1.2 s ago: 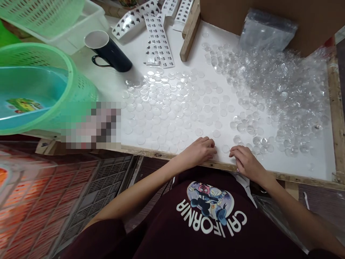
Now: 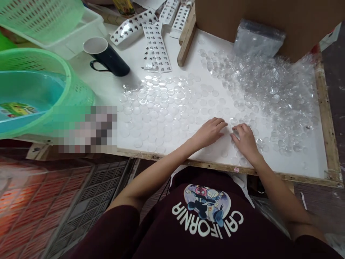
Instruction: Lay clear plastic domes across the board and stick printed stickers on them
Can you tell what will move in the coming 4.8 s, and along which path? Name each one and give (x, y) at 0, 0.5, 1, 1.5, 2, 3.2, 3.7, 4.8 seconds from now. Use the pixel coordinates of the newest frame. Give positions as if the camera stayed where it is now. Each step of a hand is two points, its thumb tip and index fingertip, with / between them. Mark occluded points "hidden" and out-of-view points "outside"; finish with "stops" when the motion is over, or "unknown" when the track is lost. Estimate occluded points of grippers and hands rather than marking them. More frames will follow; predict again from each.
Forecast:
clear plastic dome: (236, 133) (244, 133) (231, 129) hidden hidden hidden hidden hidden
left hand: (222, 134)/(226, 129) (221, 130)/(227, 128) (227, 145)/(228, 143) (223, 141)/(223, 142) (221, 139)/(223, 136) (220, 144)/(226, 140) (211, 149)/(216, 146) (209, 150)/(213, 147)
right hand: (232, 133)/(230, 130) (243, 134)/(240, 130) (232, 131)/(229, 127) (231, 127)/(231, 121) (227, 141)/(225, 138) (229, 147)/(225, 144) (221, 155)/(218, 151) (207, 112)/(206, 111)

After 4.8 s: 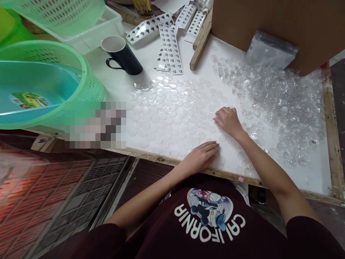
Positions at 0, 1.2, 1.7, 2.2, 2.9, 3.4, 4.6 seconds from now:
clear plastic dome: hidden (240, 125) (252, 138) hidden hidden hidden hidden
left hand: (216, 156)/(220, 154) (222, 240)/(226, 237) outside unknown
right hand: (215, 117)/(215, 116) (231, 120)/(229, 121) (244, 133)/(241, 132) (218, 147)/(214, 145) (219, 159)/(217, 157) (244, 158)/(243, 156) (253, 169)/(251, 166)

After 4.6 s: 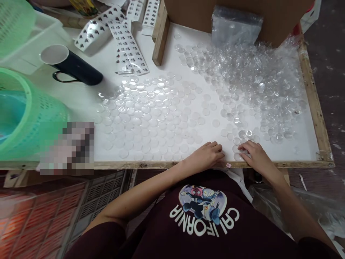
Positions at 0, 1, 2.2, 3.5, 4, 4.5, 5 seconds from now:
left hand: (221, 160)/(220, 159) (221, 150)/(225, 149) (218, 158)/(221, 158) (216, 144)/(220, 141) (227, 151)/(227, 151) (219, 142)/(220, 143) (224, 146)/(223, 147)
right hand: (241, 153)/(238, 151) (232, 151)/(229, 150) (236, 154)/(237, 150) (232, 157)/(229, 155) (239, 144)/(235, 141) (235, 142)/(235, 137) (233, 140)/(232, 137)

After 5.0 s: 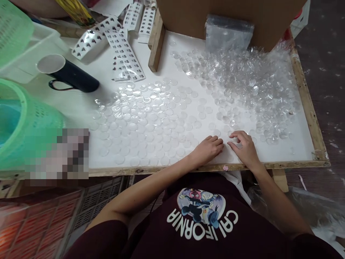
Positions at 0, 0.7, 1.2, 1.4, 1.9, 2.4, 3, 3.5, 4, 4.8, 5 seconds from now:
clear plastic dome: hidden hidden hidden hidden hidden hidden (253, 151) (262, 154) (262, 154) hidden hidden
left hand: (221, 149)/(220, 149) (215, 148)/(216, 149) (214, 150)/(214, 150) (211, 149)/(214, 147) (225, 158)/(231, 154) (219, 153)/(221, 153) (240, 155)/(243, 154) (236, 156)/(241, 153) (237, 159)/(237, 160) (245, 147)/(247, 147) (241, 145)/(243, 144)
right hand: (229, 142)/(228, 140) (228, 149)/(227, 148) (225, 152)/(221, 150) (224, 150)/(219, 148) (239, 142)/(235, 137) (261, 136)/(256, 132) (252, 151)/(246, 146) (254, 150)/(250, 147) (258, 154)/(259, 156) (260, 149)/(258, 149) (253, 145)/(250, 142)

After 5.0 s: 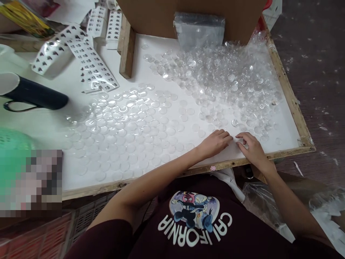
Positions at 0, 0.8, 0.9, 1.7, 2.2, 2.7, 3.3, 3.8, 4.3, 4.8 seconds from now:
left hand: (227, 143)/(230, 141) (200, 144)/(208, 144) (201, 143)/(208, 144) (200, 144)/(205, 144) (217, 137)/(219, 137) (208, 127)/(214, 122) (196, 119)/(201, 111) (188, 128)/(194, 124) (186, 131)/(190, 125) (169, 135)/(173, 132)
right hand: (239, 142)/(236, 139) (225, 142)/(223, 144) (227, 142)/(226, 144) (222, 133)/(220, 135) (226, 136)/(225, 137) (224, 130)/(220, 128) (222, 125)/(219, 118) (228, 134)/(225, 129) (225, 132)/(222, 126) (217, 131)/(213, 126)

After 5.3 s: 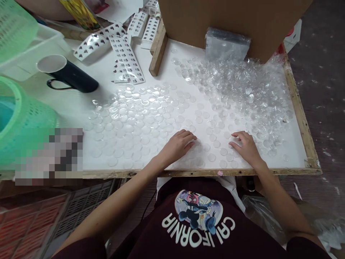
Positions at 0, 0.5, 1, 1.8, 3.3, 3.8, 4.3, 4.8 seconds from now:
left hand: (193, 141)/(197, 141) (209, 134)/(213, 131) (204, 128)/(210, 124) (204, 135)/(210, 135) (197, 105)/(203, 105) (186, 110)/(191, 106) (179, 114)/(184, 111) (192, 100)/(196, 96)
right hand: (231, 141)/(231, 137) (224, 132)/(221, 129) (225, 132)/(222, 126) (225, 125)/(221, 123) (212, 112)/(208, 111) (197, 113)/(197, 111) (198, 112)/(197, 113) (205, 103)/(204, 100)

